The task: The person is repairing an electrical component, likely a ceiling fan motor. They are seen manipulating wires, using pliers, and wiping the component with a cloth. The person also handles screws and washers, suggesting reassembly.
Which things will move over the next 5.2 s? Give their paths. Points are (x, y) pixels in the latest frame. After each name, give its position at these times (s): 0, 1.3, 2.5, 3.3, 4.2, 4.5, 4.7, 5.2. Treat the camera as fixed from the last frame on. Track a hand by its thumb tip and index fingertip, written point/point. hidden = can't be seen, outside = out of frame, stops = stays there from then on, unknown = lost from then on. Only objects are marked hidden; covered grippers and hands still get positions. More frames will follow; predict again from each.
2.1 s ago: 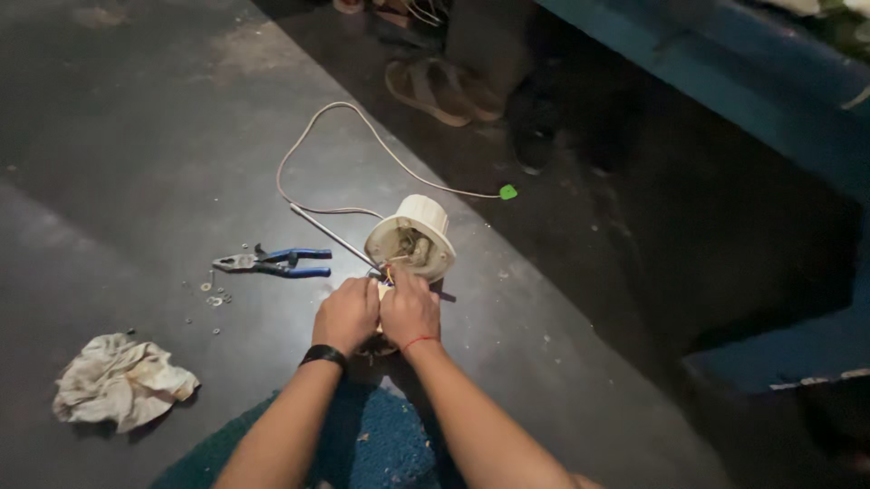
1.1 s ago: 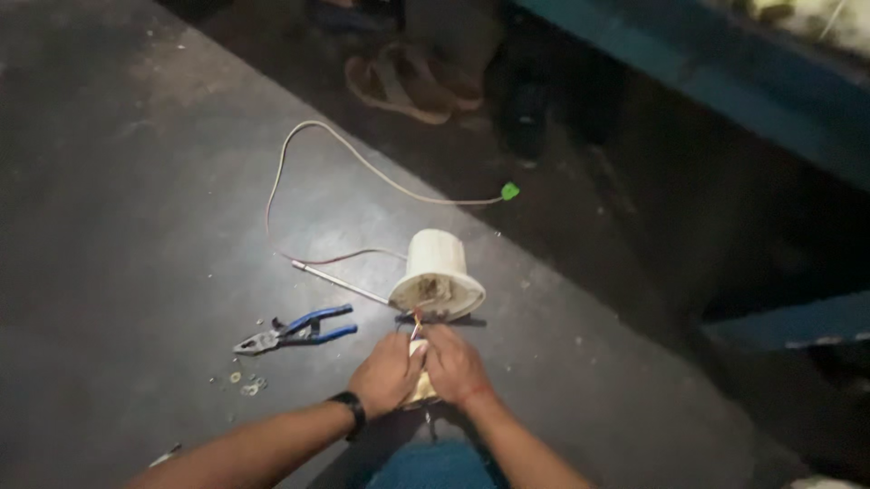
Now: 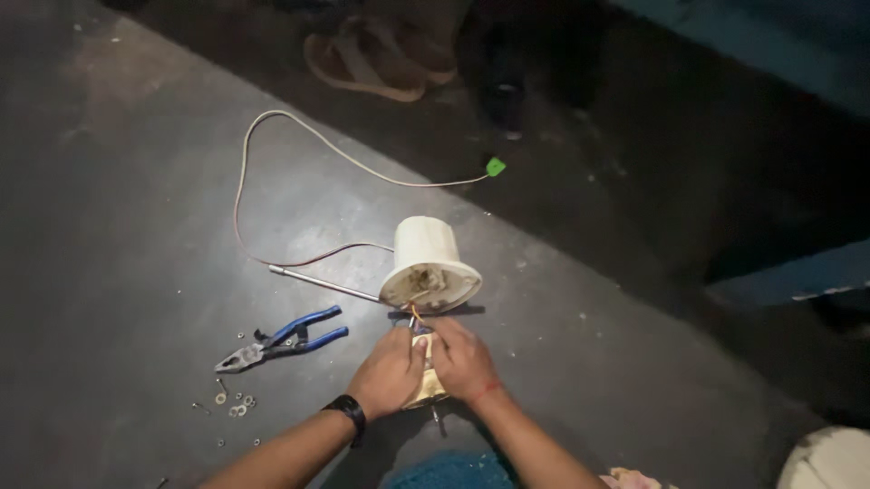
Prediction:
left hand: (419, 343)/(410, 344) (415, 342)/(410, 345) (411, 342)/(405, 347) (412, 338)/(404, 342) (394, 318)/(387, 319) (407, 338)/(401, 334) stops

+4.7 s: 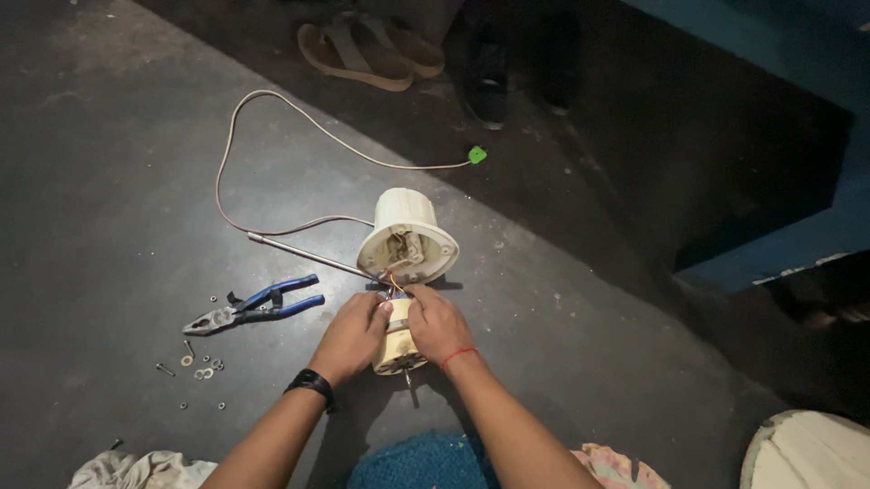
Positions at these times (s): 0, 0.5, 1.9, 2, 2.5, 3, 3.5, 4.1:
left hand: (386, 307)/(383, 308) (384, 305)/(382, 308) (392, 294)/(382, 303) (391, 292)/(382, 300) (389, 292)/(378, 304) (392, 291)/(382, 302) (390, 291)/(379, 302) (330, 287)/(320, 287)

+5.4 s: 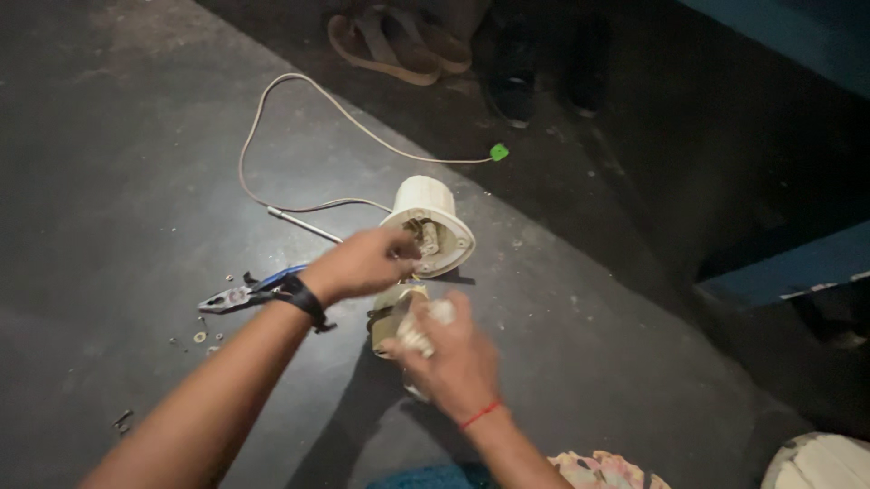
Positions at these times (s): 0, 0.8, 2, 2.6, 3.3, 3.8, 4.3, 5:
white cloth rag: (424, 330) (429, 330) (466, 350) (448, 349) (460, 354) (464, 354) (460, 353) (435, 353)
left hand: (412, 268)/(410, 259) (439, 293)/(435, 297) (437, 291)/(430, 297) (436, 293)/(429, 303) (435, 292)/(425, 306) (434, 291)/(429, 299) stops
right hand: (397, 347)/(409, 319) (432, 317)/(436, 316) (397, 351)/(409, 327) (432, 310)/(439, 306) (408, 333)/(420, 317) (397, 350)/(399, 335) (405, 336)/(412, 323) (439, 312)/(437, 316)

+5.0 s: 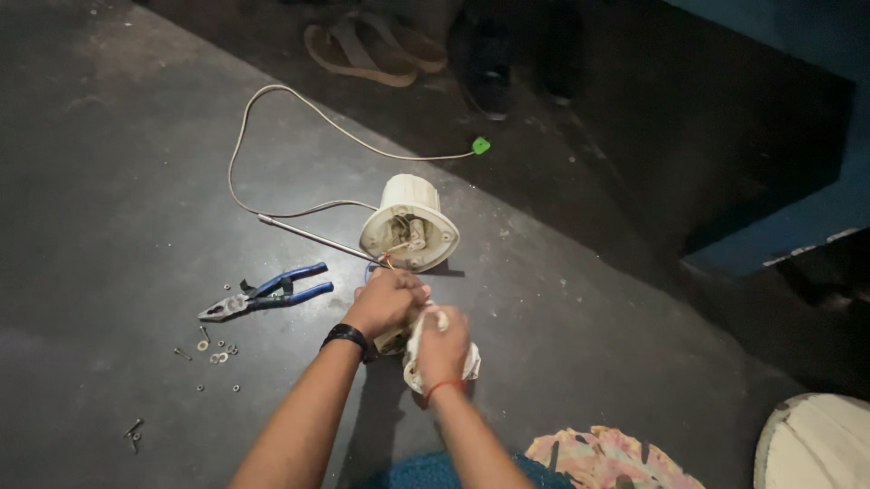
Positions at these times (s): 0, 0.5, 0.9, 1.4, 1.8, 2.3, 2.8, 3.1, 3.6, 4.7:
cream fan motor: (393, 329) (396, 329) (396, 331) (390, 329) (400, 328) (412, 322) (398, 320) (397, 324) (406, 318) (412, 309)
white cloth rag: (435, 350) (434, 350) (447, 346) (444, 344) (425, 358) (434, 360) (438, 336) (426, 321) (427, 340) (446, 316)
left hand: (427, 289)/(423, 293) (428, 290)/(423, 295) (428, 290)/(423, 294) (424, 291)/(420, 302) (424, 291)/(417, 296) (430, 283)/(425, 287) (428, 282)/(423, 288) (427, 282)/(422, 284) (423, 285)/(419, 284) (444, 334)/(386, 310)
right hand: (433, 310)/(431, 313) (429, 311)/(432, 314) (417, 341)/(430, 316) (410, 349)/(421, 323) (432, 335)/(423, 321) (441, 340)/(460, 327) (452, 326)/(477, 312) (428, 328)/(429, 298) (448, 295)/(460, 283) (451, 305)/(442, 291)

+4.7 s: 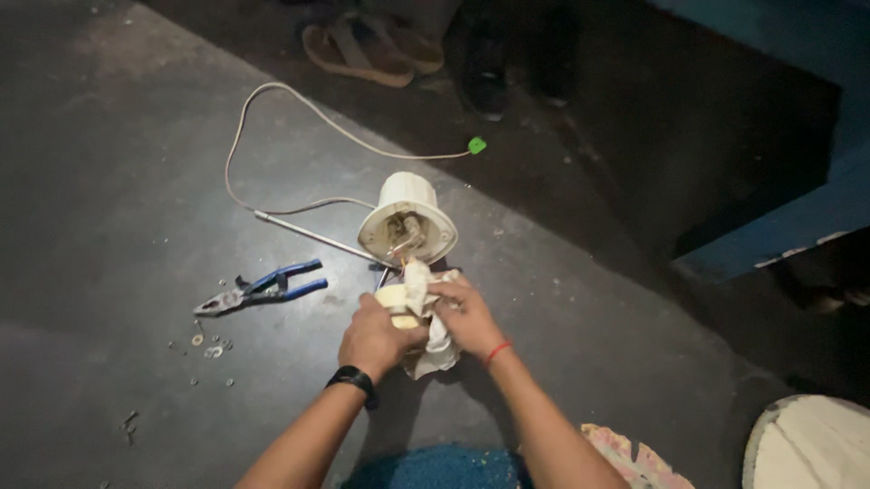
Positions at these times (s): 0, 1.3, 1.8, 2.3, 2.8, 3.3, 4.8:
cream fan motor: (398, 308) (396, 352) (400, 347) (399, 336) (397, 349) (400, 343) (365, 315)
white cloth rag: (432, 316) (391, 289) (405, 290) (425, 297) (427, 299) (442, 324) (423, 340)
left hand: (429, 332)/(373, 309) (410, 334)/(358, 308) (406, 325)/(404, 331) (417, 335)/(382, 320) (425, 336)/(370, 316) (425, 333)/(362, 310) (394, 299)/(379, 309)
right hand: (438, 306)/(429, 292) (391, 311)/(403, 308) (411, 302)/(422, 268) (423, 295)/(428, 274) (431, 309)/(424, 291) (434, 330)/(434, 309) (428, 330)/(434, 312)

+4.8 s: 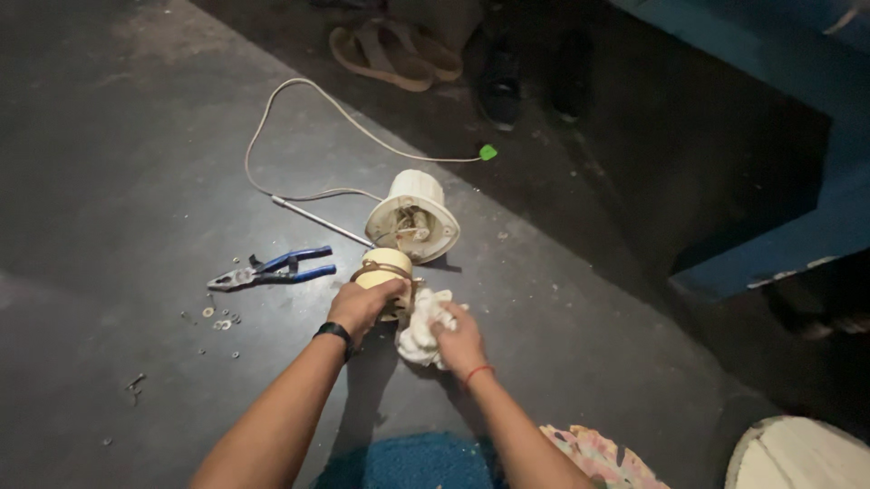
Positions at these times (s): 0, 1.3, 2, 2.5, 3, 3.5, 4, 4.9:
cream fan motor: (385, 280) (374, 293) (339, 287) stops
white plastic fan housing: (413, 217) (413, 217) (413, 218) (421, 227) (411, 247) (414, 259) (420, 262) (419, 268)
white cloth rag: (426, 329) (405, 313) (439, 283) (446, 273) (428, 249) (434, 252) (445, 248) (445, 244)
left hand: (402, 285)/(387, 295) (378, 306)/(354, 284) (402, 231)/(379, 212) (415, 239)/(390, 216) (423, 285)/(404, 235) (431, 294)/(390, 224) (432, 302)/(391, 231) (435, 319)/(395, 242)
right hand: (431, 320)/(438, 303) (407, 313)/(409, 278) (437, 262)/(436, 239) (457, 246)/(461, 220) (428, 273)/(437, 243) (447, 258)/(454, 232) (450, 238)/(448, 215) (437, 226)/(443, 193)

